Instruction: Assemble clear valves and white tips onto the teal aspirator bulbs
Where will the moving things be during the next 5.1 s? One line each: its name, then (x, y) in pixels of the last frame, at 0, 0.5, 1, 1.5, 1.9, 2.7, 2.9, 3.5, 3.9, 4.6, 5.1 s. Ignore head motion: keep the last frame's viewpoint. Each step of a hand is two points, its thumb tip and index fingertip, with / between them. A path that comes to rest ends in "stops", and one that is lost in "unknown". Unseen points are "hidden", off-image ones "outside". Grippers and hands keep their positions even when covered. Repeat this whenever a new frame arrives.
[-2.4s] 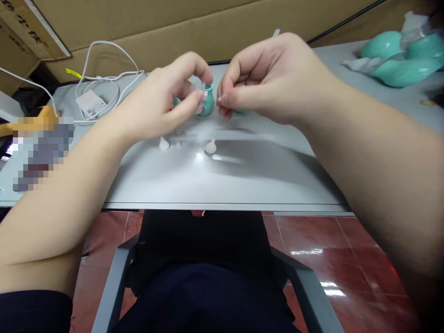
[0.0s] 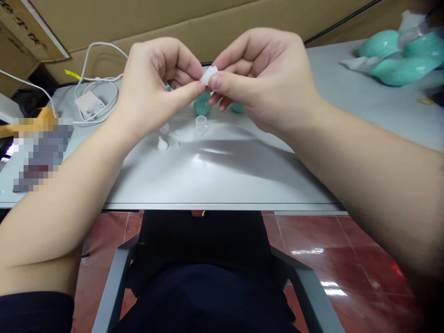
white aspirator tip: (209, 76) (203, 85) (204, 87) (202, 86) (202, 84) (206, 82) (207, 80) (199, 121) (196, 141) (199, 139) (197, 146)
small translucent valve plug: hidden hidden hidden hidden hidden hidden (215, 74) (212, 137) (212, 140) (210, 146) (210, 146)
left hand: (239, 85)/(205, 85) (251, 94)/(212, 95) (249, 86)/(208, 97) (212, 99)/(202, 99) (210, 97)/(198, 97) (226, 107)/(206, 98) (245, 108)/(245, 76) unknown
right hand: (188, 73)/(218, 71) (184, 90)/(213, 80) (176, 98)/(215, 82) (178, 88)/(213, 78) (185, 79)/(204, 75) (183, 84)/(216, 76) (185, 73)/(216, 73) (219, 134)/(214, 139) unknown

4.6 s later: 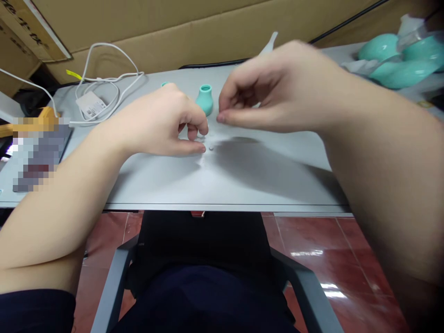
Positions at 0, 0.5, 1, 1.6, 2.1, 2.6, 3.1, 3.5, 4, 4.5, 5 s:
teal aspirator bulb: (238, 110) (238, 110) (241, 70) (202, 92) (213, 107) (216, 113) (246, 42) (247, 90) (245, 82) stops
clear plastic connector: (253, 72) (253, 72) (272, 39) (225, 83) (236, 102) (240, 111) (302, 31) (274, 59) (274, 64) (237, 101) (230, 114)
white aspirator tip: (269, 45) (269, 45) outside (265, 62) hidden hidden hidden hidden hidden (266, 93) (251, 106)
left hand: (199, 148)/(197, 146) (208, 95)/(202, 103) (277, 161)/(295, 109) (215, 102)/(219, 106) (221, 115)/(219, 125) (226, 120)/(222, 134) (324, 164)/(307, 105) (254, 97)/(245, 87) (255, 102)/(258, 75) (241, 110)/(224, 109) (228, 128)/(215, 112)
right hand: (216, 117)/(227, 121) (249, 67)/(250, 26) (239, 33)/(247, 57) (216, 72)/(227, 84) (240, 96)/(236, 106) (244, 102)/(240, 116) (300, 8)/(305, 27) (275, 36)/(281, 51) (272, 34)/(283, 52) (227, 119)/(250, 99) (249, 121)/(248, 113)

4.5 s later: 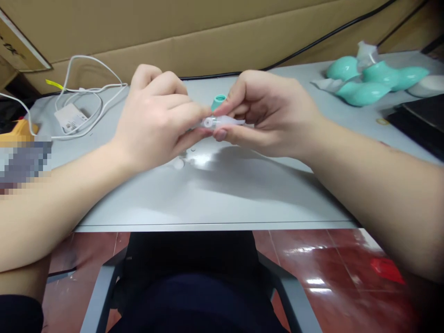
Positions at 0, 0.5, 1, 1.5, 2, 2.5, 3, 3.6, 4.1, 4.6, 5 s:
clear plastic connector: (210, 123) (205, 135) (193, 122) (198, 121) (202, 121) (201, 124) (201, 122) (202, 124) (204, 124) (201, 125) (199, 123)
white aspirator tip: (230, 122) (217, 134) (224, 166) stops
left hand: (214, 132)/(202, 126) (205, 147)/(194, 128) (196, 139)/(190, 119) (210, 138)/(211, 121) (226, 137)/(219, 124) (237, 137)/(216, 128) (238, 145)/(216, 132) (244, 147)/(217, 135) (238, 131)/(208, 144) (237, 135)/(202, 144) (251, 137)/(209, 142)
right hand: (198, 144)/(222, 121) (214, 150)/(221, 135) (222, 167)/(219, 172) (205, 130)/(210, 121) (202, 133)/(212, 127) (199, 131)/(212, 127) (204, 133)/(210, 122) (210, 121)/(215, 125) (212, 122)/(215, 125) (214, 123)/(218, 124) (207, 122)/(210, 126)

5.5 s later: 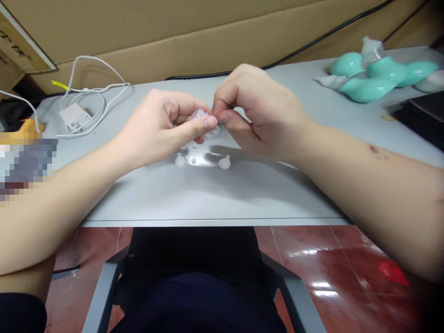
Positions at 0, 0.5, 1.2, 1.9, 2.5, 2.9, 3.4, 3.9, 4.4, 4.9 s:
clear plastic connector: (203, 118) (203, 117) (203, 119) (202, 117) (200, 127) (207, 137) (212, 135) (212, 136) stops
white aspirator tip: (224, 163) (224, 163) (224, 163) (224, 163) (224, 163) (224, 163) (224, 163) (228, 164) (226, 147) (215, 100)
tiny clear valve: hidden hidden hidden (218, 117) (225, 128) (221, 141) (221, 141) hidden hidden hidden
left hand: (246, 124)/(209, 136) (250, 120)/(209, 129) (237, 126)/(200, 136) (251, 114)/(207, 129) (203, 132)/(206, 132) (204, 140)/(211, 138) (200, 138)/(213, 135) (216, 150)/(219, 155) (220, 140)/(204, 157) (209, 99)/(204, 122)
right hand: (211, 113)/(211, 120) (212, 113)/(209, 118) (214, 118)/(216, 121) (220, 111)/(223, 117) (221, 127)/(226, 131) (224, 138)/(224, 146) (221, 136)/(224, 144) (222, 122)/(225, 130) (216, 114)/(219, 120) (206, 114)/(215, 107)

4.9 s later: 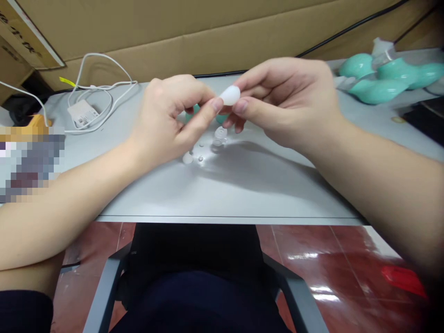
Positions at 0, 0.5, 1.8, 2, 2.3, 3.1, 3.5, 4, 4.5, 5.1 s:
white aspirator tip: (229, 96) (223, 104) (221, 106) (221, 105) (223, 106) (222, 108) (222, 111) (220, 113) (216, 112) (216, 114)
small translucent valve plug: hidden hidden hidden hidden hidden hidden (231, 109) (237, 109) (233, 137) (231, 156)
left hand: (220, 97)/(212, 120) (218, 111)/(209, 128) (222, 111)/(198, 135) (218, 113)/(197, 137) (215, 114)/(199, 133) (219, 113)/(198, 134) (217, 115)/(195, 135) (217, 118)/(194, 135) (213, 120)/(192, 134) (213, 120)/(197, 132)
right hand: (219, 111)/(226, 105) (222, 103)/(221, 104) (204, 107)/(234, 109) (205, 105)/(231, 109) (208, 103)/(236, 108) (212, 123)/(236, 104) (210, 124)/(233, 108) (217, 116)/(245, 105) (237, 148)/(234, 153) (242, 151)/(239, 161)

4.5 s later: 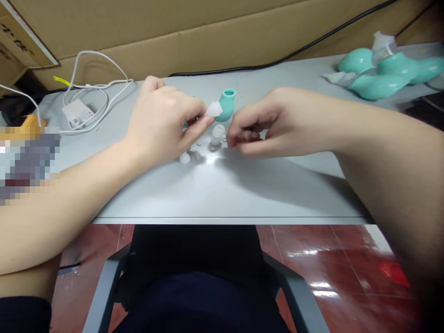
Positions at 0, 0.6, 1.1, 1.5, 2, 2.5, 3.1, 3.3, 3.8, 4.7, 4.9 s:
white aspirator tip: (213, 110) (213, 112) (214, 112) (213, 113) (214, 113) (213, 113) (213, 114) (212, 119) (223, 117) stops
small translucent valve plug: (231, 136) (229, 155) hidden hidden hidden hidden (230, 155) stops
left hand: (210, 118)/(189, 133) (211, 118)/(195, 131) (209, 117)/(194, 131) (208, 117)/(194, 130) (207, 118)/(195, 130) (207, 117)/(193, 130) (204, 120)/(195, 128) (207, 124)/(196, 130) (211, 122)/(206, 128) (203, 102)/(173, 129) (201, 100)/(170, 128)
right hand: (235, 147)/(232, 152) (240, 150)/(238, 160) (232, 153)/(225, 165) (228, 153)/(222, 164) (227, 153)/(226, 163) (228, 152)/(226, 161) (219, 119)/(219, 104) (218, 122)/(213, 117) (220, 119)/(219, 112) (217, 116)/(212, 123) (219, 111)/(215, 118)

